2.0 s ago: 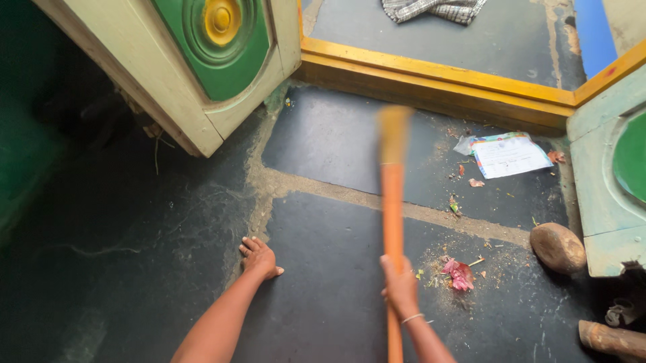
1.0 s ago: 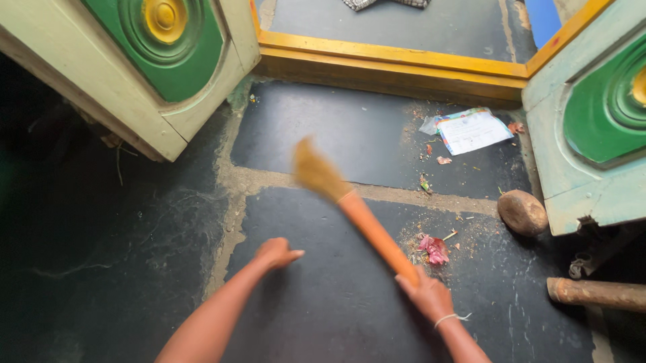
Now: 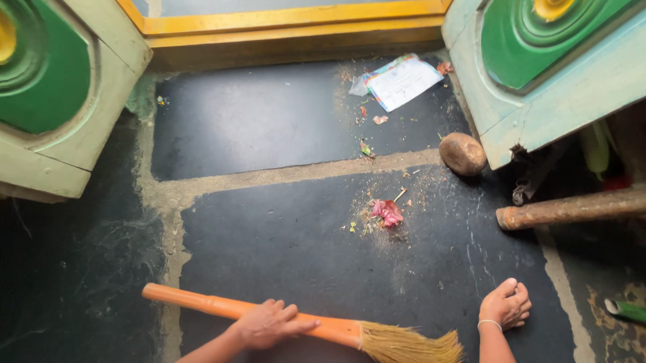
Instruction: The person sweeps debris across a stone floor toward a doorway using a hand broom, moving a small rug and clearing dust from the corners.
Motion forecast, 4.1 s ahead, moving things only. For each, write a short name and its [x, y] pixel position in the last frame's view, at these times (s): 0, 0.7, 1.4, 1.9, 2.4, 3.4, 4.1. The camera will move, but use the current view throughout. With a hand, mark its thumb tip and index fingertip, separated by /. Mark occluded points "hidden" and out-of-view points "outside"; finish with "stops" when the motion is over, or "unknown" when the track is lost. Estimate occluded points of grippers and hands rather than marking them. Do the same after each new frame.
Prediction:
grass hand broom with orange handle: [303, 325] [290, 202] [314, 215] [324, 211] [335, 226] [331, 271] [320, 262]
crumpled pink-red peel: [387, 213] [360, 135] [338, 97] [338, 91] stops
left hand: [291, 330]/[314, 321] [296, 214]/[301, 187] [312, 230]/[317, 206] [325, 228]/[326, 201] [347, 231]/[352, 207] [342, 281]/[352, 257] [331, 270]/[341, 249]
right hand: [508, 277]/[517, 282] [472, 271]/[499, 271] stops

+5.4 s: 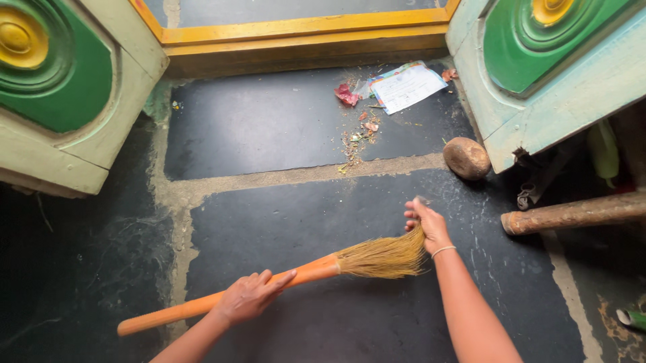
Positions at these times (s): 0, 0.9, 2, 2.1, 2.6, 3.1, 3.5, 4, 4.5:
grass hand broom with orange handle: [278, 282] [252, 307] [267, 181] [272, 200] [264, 215] [276, 218] [325, 274] [366, 274] [311, 221]
crumpled pink-red peel: [346, 95] [346, 95] [350, 90] [353, 82] stops
left hand: [277, 292]/[291, 270] [253, 320]/[269, 297] [282, 189]/[285, 163] [286, 203]/[294, 179] [266, 223]/[278, 199] [288, 224]/[293, 201] [322, 283]/[343, 264] [355, 283]/[388, 268] [317, 235]/[316, 207]
right hand: [416, 200]/[408, 206] [399, 114]/[411, 126] [443, 245]/[463, 235] [444, 245]/[463, 235] [443, 246]/[463, 236] [445, 247]/[465, 237] [462, 251]/[470, 237] [515, 291]/[535, 292] [517, 292]/[538, 293]

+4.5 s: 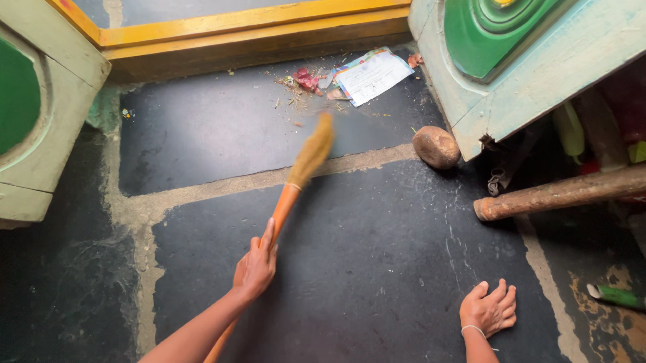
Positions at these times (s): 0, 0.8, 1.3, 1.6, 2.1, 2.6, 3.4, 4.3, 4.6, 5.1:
grass hand broom with orange handle: [271, 237] [317, 289] [358, 237] [360, 237] [318, 264] [281, 226] [301, 180] [317, 136] [324, 132] [318, 147]
white paper with colourful border: [373, 77] [373, 77] [373, 77] [373, 77] [373, 77] [373, 77] [373, 77] [373, 77] [373, 77] [346, 63]
left hand: [278, 251]/[274, 222] [310, 298]/[335, 277] [360, 248]/[372, 225] [372, 245]/[384, 222] [317, 280]/[333, 253] [285, 236]/[293, 208] [314, 187]/[316, 161] [324, 138]/[325, 123] [339, 130]/[334, 113] [327, 149]/[321, 128]
right hand: [484, 282]/[504, 280] [484, 280]/[504, 279] [483, 279]/[502, 277] [483, 279]/[503, 276] [484, 280]/[507, 274] [451, 246]/[473, 240] [383, 210]/[402, 192] stops

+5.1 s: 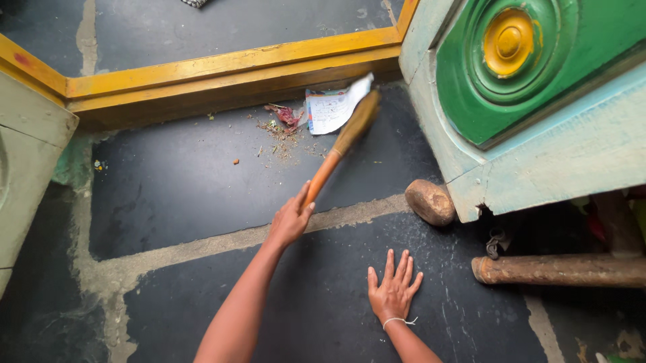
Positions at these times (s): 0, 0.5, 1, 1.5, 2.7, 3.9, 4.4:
grass hand broom with orange handle: [303, 205] [291, 224] [310, 232] [320, 256] [316, 227] [306, 248] [277, 268]
rounded brown stone: [430, 202] [430, 202] [427, 196] [453, 206] [449, 216] stops
left hand: [313, 208]/[307, 183] [303, 226]/[292, 200] [318, 235]/[312, 208] [331, 262]/[333, 232] [331, 224]/[323, 199] [313, 262]/[308, 233] [282, 278]/[280, 250]
right hand: [371, 270]/[393, 251] [378, 241]/[369, 216] [405, 200]/[395, 180] [443, 222]/[418, 207] [419, 233]/[414, 207] [362, 251]/[371, 228] [364, 251]/[380, 227]

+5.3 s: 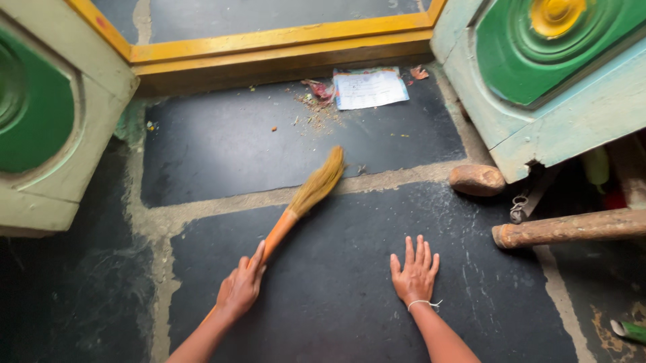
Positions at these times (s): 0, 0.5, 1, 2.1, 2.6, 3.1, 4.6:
grass hand broom with orange handle: [262, 254] [240, 267] [257, 286] [215, 338] [289, 358] [262, 284] [377, 303]
left hand: [264, 271]/[262, 243] [249, 281]/[242, 253] [266, 294]/[259, 263] outside/[215, 326] outside/[313, 342] [265, 299]/[263, 270] [366, 313]/[400, 301]
right hand: [393, 258]/[409, 237] [394, 262]/[410, 241] [366, 242]/[361, 240] [443, 129]/[435, 148] [435, 142]/[427, 113] [470, 185]/[463, 178] [514, 310]/[540, 305]

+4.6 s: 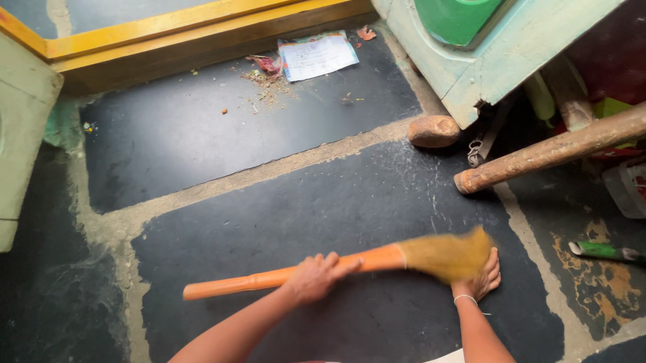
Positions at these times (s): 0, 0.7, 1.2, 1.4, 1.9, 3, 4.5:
grass hand broom with orange handle: [338, 267] [348, 236] [332, 252] [313, 248] [287, 295] [245, 301] [351, 181]
left hand: [329, 279]/[359, 260] [348, 247]/[374, 224] [324, 270]/[340, 247] [312, 260]/[330, 237] [272, 303]/[301, 288] [228, 317]/[253, 291] [246, 245]/[191, 264]
right hand: [463, 251]/[484, 242] [467, 251]/[486, 245] [463, 252]/[484, 244] [462, 253]/[483, 244] [464, 250]/[484, 243] [461, 245]/[483, 237] [359, 208]/[378, 199]

